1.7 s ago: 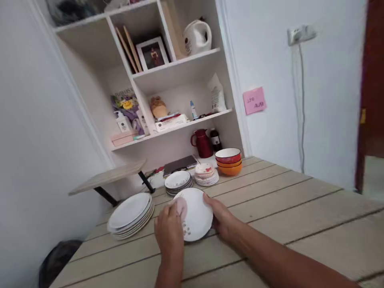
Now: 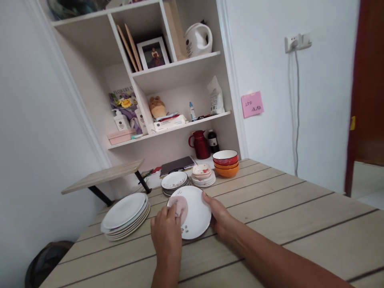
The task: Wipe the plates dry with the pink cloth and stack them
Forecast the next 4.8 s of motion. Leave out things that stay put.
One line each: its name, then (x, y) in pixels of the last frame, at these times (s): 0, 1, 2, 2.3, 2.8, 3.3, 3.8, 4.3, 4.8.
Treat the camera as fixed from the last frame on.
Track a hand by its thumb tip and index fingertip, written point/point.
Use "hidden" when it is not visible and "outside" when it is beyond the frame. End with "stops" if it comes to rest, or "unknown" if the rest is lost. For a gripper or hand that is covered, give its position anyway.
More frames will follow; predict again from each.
white floral plate with dark rim: (189, 212) (183, 218) (188, 217) (190, 207) (186, 221) (190, 209) (187, 217) (184, 218) (190, 209)
pink cloth: (180, 208) (185, 207) (178, 208) (198, 212) (176, 209) (193, 212) (175, 210) (188, 210) (181, 210)
left hand: (173, 216)/(176, 207) (175, 215)/(182, 201) (170, 215)/(174, 204) (185, 221)/(196, 208) (171, 214)/(171, 206) (181, 220)/(190, 205) (170, 214)/(170, 206) (183, 213)/(183, 203) (177, 213)/(177, 206)
right hand: (201, 193)/(196, 198) (195, 198)/(190, 202) (200, 196)/(195, 202) (204, 190)/(198, 194) (196, 199)/(190, 205) (202, 189)/(195, 195) (197, 196)/(191, 203) (195, 197)/(190, 202) (202, 191)/(196, 197)

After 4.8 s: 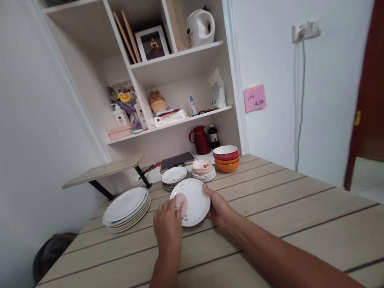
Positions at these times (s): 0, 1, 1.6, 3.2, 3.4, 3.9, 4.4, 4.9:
white floral plate with dark rim: (190, 202) (189, 204) (190, 205) (190, 205) (192, 200) (187, 215) (185, 217) (187, 189)
pink cloth: (181, 204) (187, 205) (182, 203) (182, 205) (191, 206) (177, 205) (192, 205) (199, 200)
left hand: (177, 206)/(177, 200) (182, 208)/(184, 199) (178, 207)/(177, 199) (178, 206)/(177, 201) (187, 208)/(187, 200) (174, 205)/(173, 200) (189, 207)/(189, 200) (188, 213)/(195, 196)
right hand: (202, 186)/(196, 191) (201, 186)/(195, 193) (202, 187)/(195, 193) (202, 188)/(196, 193) (204, 185)/(199, 190) (197, 192)/(191, 199) (194, 194)/(190, 201) (201, 184)/(197, 180)

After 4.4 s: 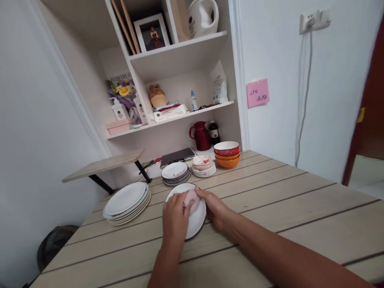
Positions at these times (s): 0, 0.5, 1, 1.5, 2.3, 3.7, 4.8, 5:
white floral plate with dark rim: (185, 211) (187, 183) (185, 201) (189, 201) (189, 200) (187, 202) (194, 190) (189, 198)
pink cloth: (191, 200) (199, 195) (172, 192) (193, 197) (191, 193) (176, 192) (187, 196) (192, 197)
left hand: (188, 202)/(188, 194) (187, 207)/(195, 190) (166, 200)/(165, 189) (182, 207)/(190, 194) (179, 207)/(189, 191) (168, 200)/(170, 190) (179, 205)/(184, 197) (181, 204)/(188, 194)
right hand: (193, 189)/(189, 195) (201, 179)/(197, 175) (197, 184)/(193, 184) (201, 181)/(194, 184) (202, 180)/(196, 183) (198, 182)/(193, 184) (207, 173)/(203, 175) (201, 178)/(196, 179)

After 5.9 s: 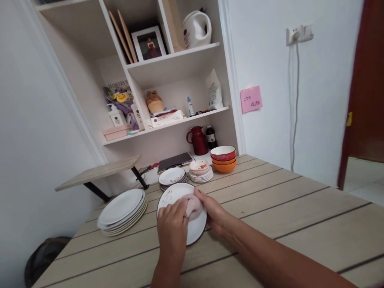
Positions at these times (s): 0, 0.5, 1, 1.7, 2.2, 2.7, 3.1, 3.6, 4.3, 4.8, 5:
white floral plate with dark rim: (182, 214) (187, 204) (182, 217) (188, 208) (189, 205) (185, 209) (187, 208) (184, 207) (188, 208) stops
pink cloth: (193, 206) (175, 203) (182, 204) (184, 193) (196, 195) (185, 211) (196, 209) (194, 206) (192, 206) (193, 206) (189, 213)
left hand: (181, 212)/(187, 201) (169, 211)/(172, 203) (177, 210)/(178, 201) (159, 202)/(155, 191) (177, 205)/(181, 199) (175, 208)/(180, 202) (176, 206)/(180, 201) (174, 207)/(178, 201) (176, 205)/(182, 200) stops
right hand: (194, 187)/(188, 191) (199, 186)/(195, 188) (193, 194)/(189, 196) (198, 191)/(190, 197) (198, 189)/(200, 185) (187, 202)/(182, 193) (195, 213)/(195, 198) (204, 208)/(192, 201) (200, 204)/(193, 202) (201, 212)/(185, 198) (196, 214)/(183, 210)

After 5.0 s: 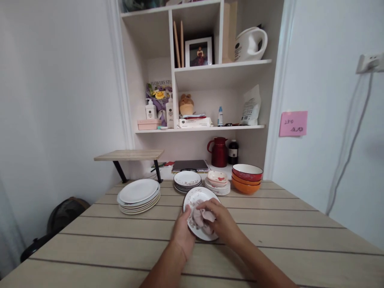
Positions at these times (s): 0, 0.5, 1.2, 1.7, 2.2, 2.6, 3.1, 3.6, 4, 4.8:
white floral plate with dark rim: (202, 214) (204, 213) (208, 217) (210, 220) (208, 219) (205, 215) (210, 220) (208, 215) (209, 218) (212, 223)
pink cloth: (203, 218) (214, 207) (215, 202) (196, 212) (216, 223) (204, 224) (200, 209) (199, 230) (214, 205) (209, 205)
left hand: (192, 205)/(198, 202) (191, 202)/(195, 199) (194, 201)/(201, 200) (188, 202)/(202, 201) (190, 201)/(203, 201) (185, 200)/(203, 202) (191, 201)/(203, 201) (188, 200)/(201, 201) (192, 202)/(200, 200) (198, 205)/(203, 203)
right hand: (209, 221)/(197, 212) (222, 214)/(210, 205) (219, 202)/(211, 193) (198, 227)/(192, 221) (227, 232)/(221, 227) (213, 237)/(200, 223) (210, 217)/(199, 208) (211, 236)/(198, 232) (225, 211)/(213, 205) (218, 210)/(207, 203)

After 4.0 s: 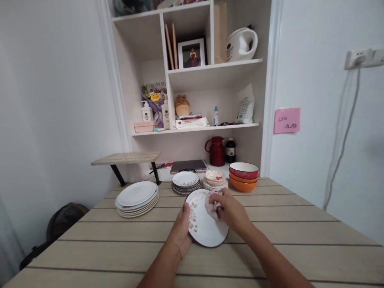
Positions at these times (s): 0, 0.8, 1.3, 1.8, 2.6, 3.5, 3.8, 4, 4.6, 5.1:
white floral plate with dark rim: (206, 218) (210, 223) (210, 223) (208, 224) (204, 218) (211, 225) (210, 223) (211, 223) (211, 223) (206, 219)
pink cloth: (212, 205) (207, 205) (206, 205) (200, 212) (198, 210) (213, 210) (201, 214) (211, 200) (207, 203) (199, 222)
right hand: (223, 210)/(211, 205) (216, 210)/(205, 203) (211, 211)/(206, 203) (206, 217)/(198, 211) (204, 215)/(193, 208) (220, 217)/(211, 211) (205, 218)/(197, 211) (216, 207)/(207, 199) (211, 209)/(203, 202) (207, 230)/(198, 223)

